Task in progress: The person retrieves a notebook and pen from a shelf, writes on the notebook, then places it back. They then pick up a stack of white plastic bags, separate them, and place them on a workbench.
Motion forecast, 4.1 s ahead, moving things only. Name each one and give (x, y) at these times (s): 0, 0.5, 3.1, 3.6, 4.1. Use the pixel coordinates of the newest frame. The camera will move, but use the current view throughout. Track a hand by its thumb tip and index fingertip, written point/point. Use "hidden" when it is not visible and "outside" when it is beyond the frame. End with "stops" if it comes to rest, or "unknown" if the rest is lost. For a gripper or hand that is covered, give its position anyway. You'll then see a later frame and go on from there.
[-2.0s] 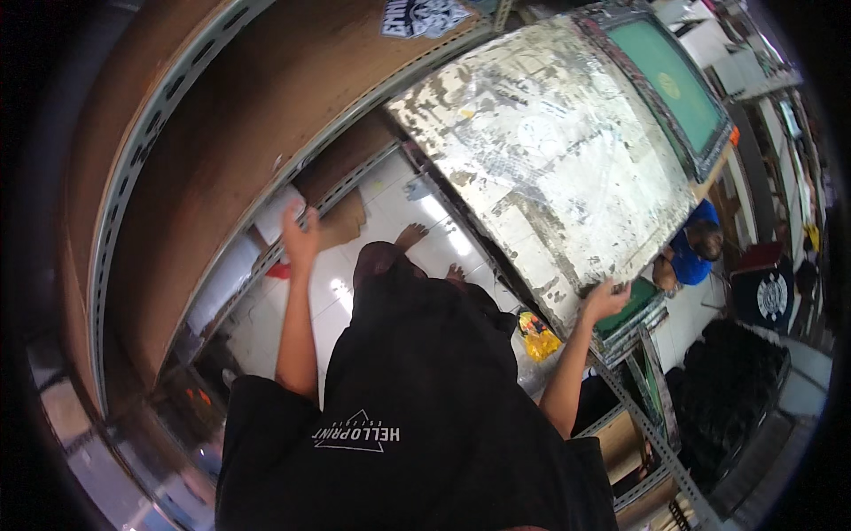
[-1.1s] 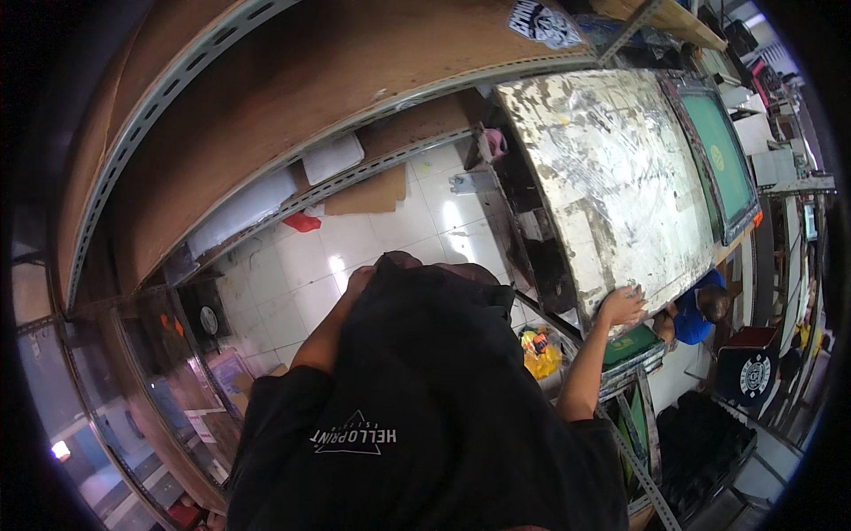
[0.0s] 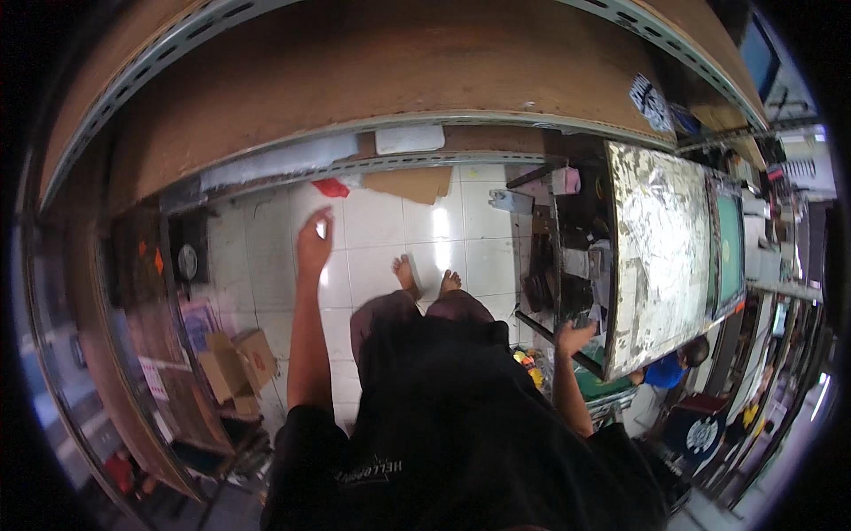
left hand: (330, 218)/(328, 210) (324, 95)/(318, 79) unknown
right hand: (570, 321)/(595, 316) (457, 302)/(477, 280) (469, 226)/(482, 222) (495, 251)/(498, 248) (565, 247)/(568, 243)

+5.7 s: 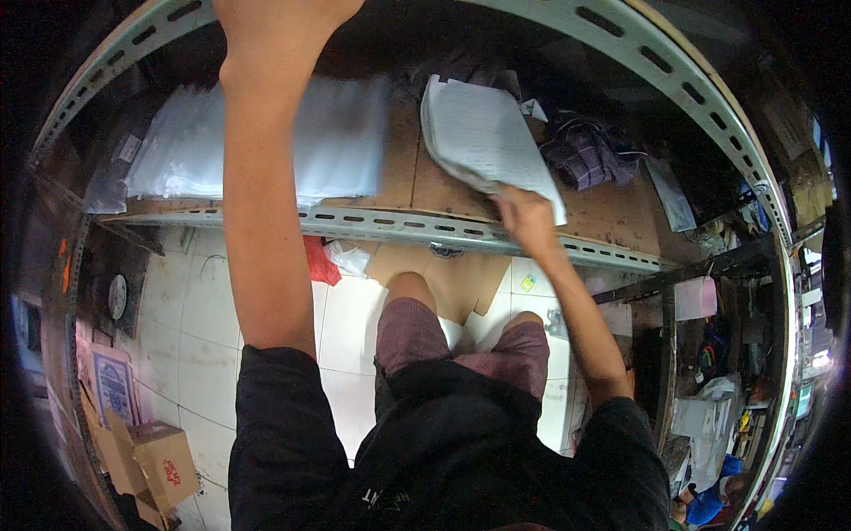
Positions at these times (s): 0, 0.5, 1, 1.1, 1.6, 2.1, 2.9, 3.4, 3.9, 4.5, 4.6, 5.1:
white paper notebook: (487, 139) (493, 174) (490, 179) (487, 175) (481, 177) (500, 183) (499, 185) (502, 187) (505, 187) (512, 214) (516, 216) (608, 327)
black pen: hidden hidden hidden hidden hidden hidden hidden (581, 295) (536, 299) (561, 298) (560, 293) (645, 397)
right hand: (496, 201)/(496, 188) (544, 178)/(537, 157) (448, 113)/(466, 103) (429, 90)/(446, 77) (437, 81)/(449, 66) (457, 78)/(470, 55) (595, 155)/(591, 147) (576, 281)/(578, 279) (553, 264)/(529, 266) (557, 270)/(537, 277) (556, 266)/(540, 273) (620, 386)/(625, 348)

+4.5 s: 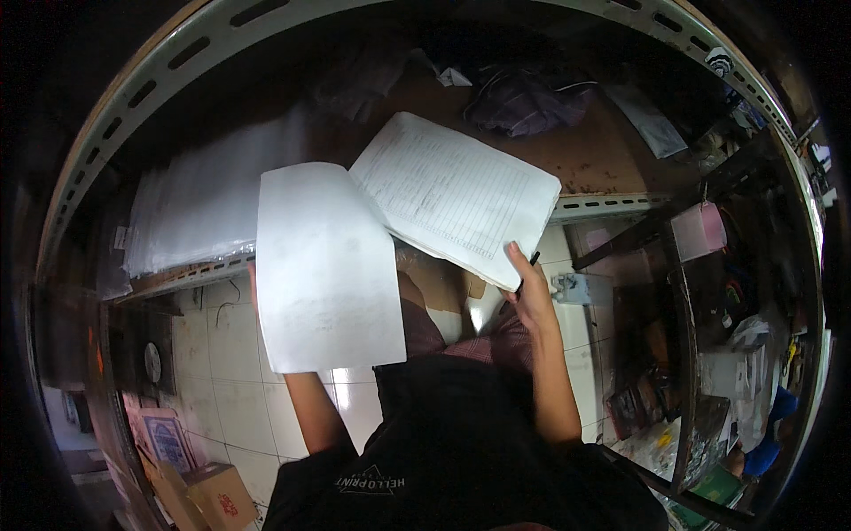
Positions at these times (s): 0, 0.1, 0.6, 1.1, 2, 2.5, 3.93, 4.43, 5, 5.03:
white paper notebook: (445, 196) (446, 198) (561, 292) (642, 325) (445, 201) (441, 179) (425, 183) (422, 178) (412, 177) (412, 177)
black pen: (528, 271) (527, 265) (636, 375) (652, 450) (521, 291) (531, 254) (536, 235) (531, 145) (453, 141) (452, 146)
left hand: (254, 273)/(279, 252) (242, 302)/(278, 283) (400, 315)/(407, 306) (569, 333)/(583, 337) (388, 132)/(361, 112) (363, 142)/(338, 115) (394, 254)/(395, 194) stops
right hand: (512, 242)/(498, 253) (511, 238)/(503, 248) (597, 368)/(601, 319) (611, 447)/(626, 394) (496, 282)/(491, 296) (503, 228)/(503, 241) (509, 194)/(513, 187) (500, 146)/(502, 135) (421, 167)/(417, 159) (423, 166)/(419, 160)

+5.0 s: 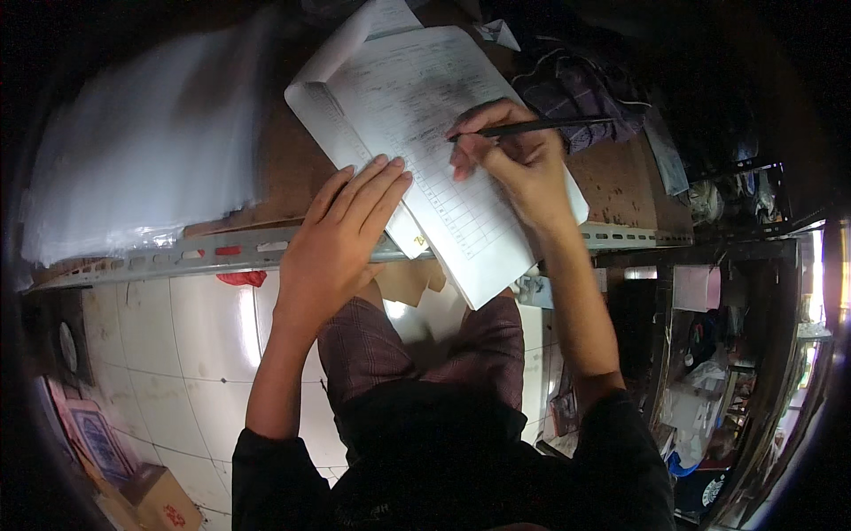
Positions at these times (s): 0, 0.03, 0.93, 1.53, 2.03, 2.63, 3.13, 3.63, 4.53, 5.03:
black pen: (532, 127) (522, 131) (513, 120) (497, 137) (497, 143) (494, 145) (496, 143) (499, 142) stops
left hand: (383, 256)/(405, 176) (383, 257)/(405, 177) (373, 254)/(404, 173) (375, 251)/(407, 177) (381, 230)/(403, 179) (380, 243)/(405, 178) (381, 239)/(406, 179) (385, 233)/(404, 179) (377, 249)/(406, 181) (376, 253)/(407, 180)
right hand: (467, 146)/(462, 131) (466, 144)/(460, 133) (460, 142)/(456, 129) (434, 180)/(436, 163) (432, 185)/(435, 169) (427, 188)/(433, 169) (429, 188)/(433, 170) (435, 183)/(442, 165) stops

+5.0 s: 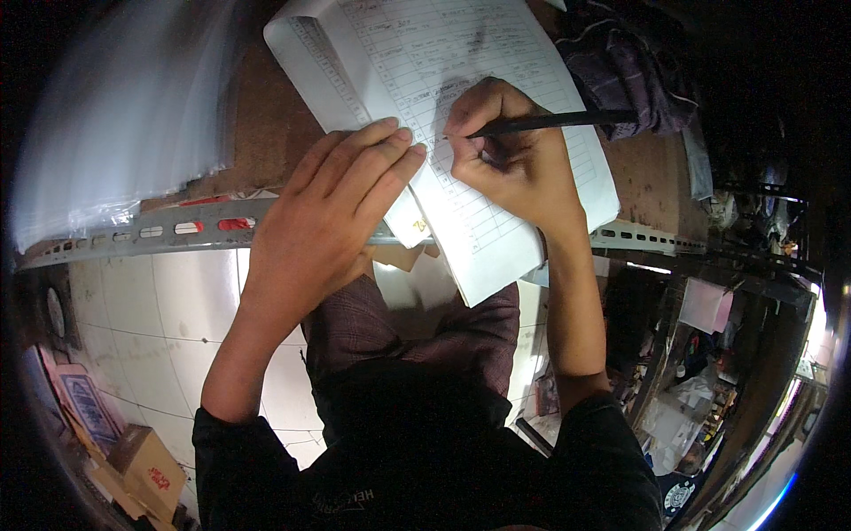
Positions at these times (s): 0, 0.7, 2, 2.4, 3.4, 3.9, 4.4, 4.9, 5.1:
black pen: (545, 122) (543, 121) (543, 119) (544, 115) (550, 93) outside hidden hidden hidden
purple plaid cloth: (632, 80) (632, 80) (632, 80) (632, 80) (632, 80) (632, 80) (633, 77) (618, 79) (581, 70)
left hand: (371, 233)/(417, 152) (364, 237)/(417, 152) (367, 227)/(415, 150) (363, 230)/(416, 151) (358, 231)/(404, 145) (352, 226)/(403, 145) (354, 230)/(394, 150) (353, 229)/(395, 149) (344, 232)/(383, 149)
right hand: (452, 159)/(462, 139) (450, 157)/(460, 139) (454, 152)/(463, 136) (453, 153)/(462, 134) (507, 67)/(474, 62) outside outside outside outside

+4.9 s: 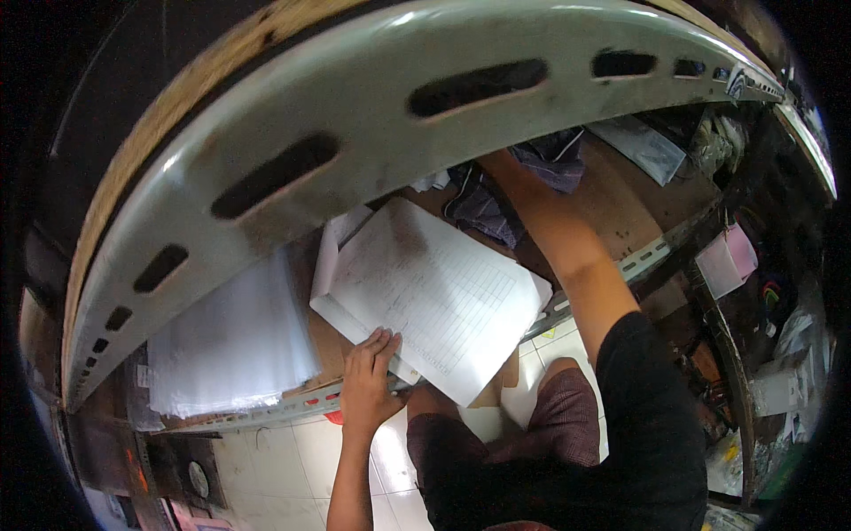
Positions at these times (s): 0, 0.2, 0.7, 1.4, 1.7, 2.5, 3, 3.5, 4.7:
purple plaid cloth: (512, 186) (502, 194) (531, 204) (525, 187) (575, 164) (535, 212) (512, 221) stops
crumpled white paper: (429, 181) (429, 181) (429, 181) (429, 181) (429, 181) (429, 181) (444, 168) (515, 125) (481, 93)
right hand: (441, 126)/(450, 97) (466, 121)/(477, 98) (566, 112)/(573, 115) (509, 153)/(523, 134) (615, 131)/(618, 137) (485, 143)/(476, 109) (436, 110)/(439, 83) (552, 118)/(555, 99) (474, 70)/(481, 44)

